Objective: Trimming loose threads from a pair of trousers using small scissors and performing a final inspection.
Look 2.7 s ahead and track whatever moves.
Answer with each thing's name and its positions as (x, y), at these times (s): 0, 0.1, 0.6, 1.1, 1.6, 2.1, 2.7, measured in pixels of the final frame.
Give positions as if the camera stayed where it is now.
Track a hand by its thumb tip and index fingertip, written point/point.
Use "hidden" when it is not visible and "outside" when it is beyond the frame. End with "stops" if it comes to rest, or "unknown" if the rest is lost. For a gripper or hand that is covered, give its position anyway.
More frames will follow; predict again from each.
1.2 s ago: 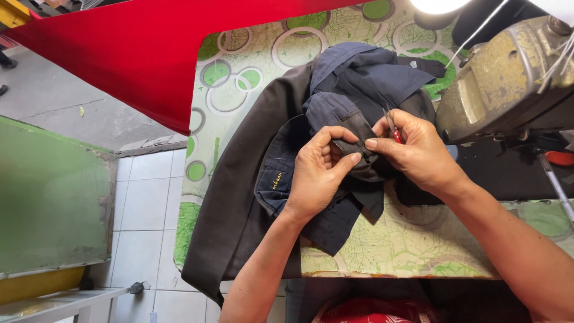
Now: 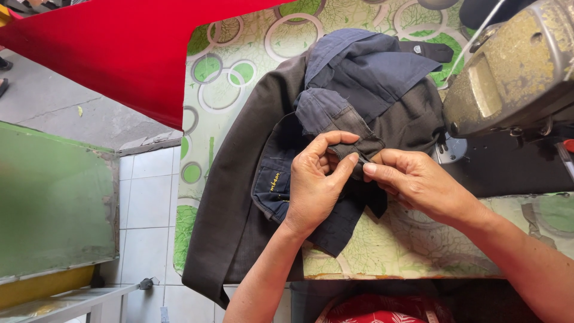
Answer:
small red-handled scissors: (373, 164) (373, 165) (372, 164) (372, 163) (396, 150) (399, 134) (371, 167)
left hand: (355, 156)/(355, 137) (355, 157)/(355, 138) (355, 158)/(356, 140) (356, 160)/(358, 141) (355, 161)/(353, 143) (353, 161)/(356, 149) (353, 157)/(351, 145)
right hand: (365, 167)/(373, 183) (365, 166)/(374, 183) (367, 167)/(372, 182) (366, 164)/(370, 182) (365, 161)/(386, 143) (370, 150)/(385, 139) (365, 169)/(369, 188)

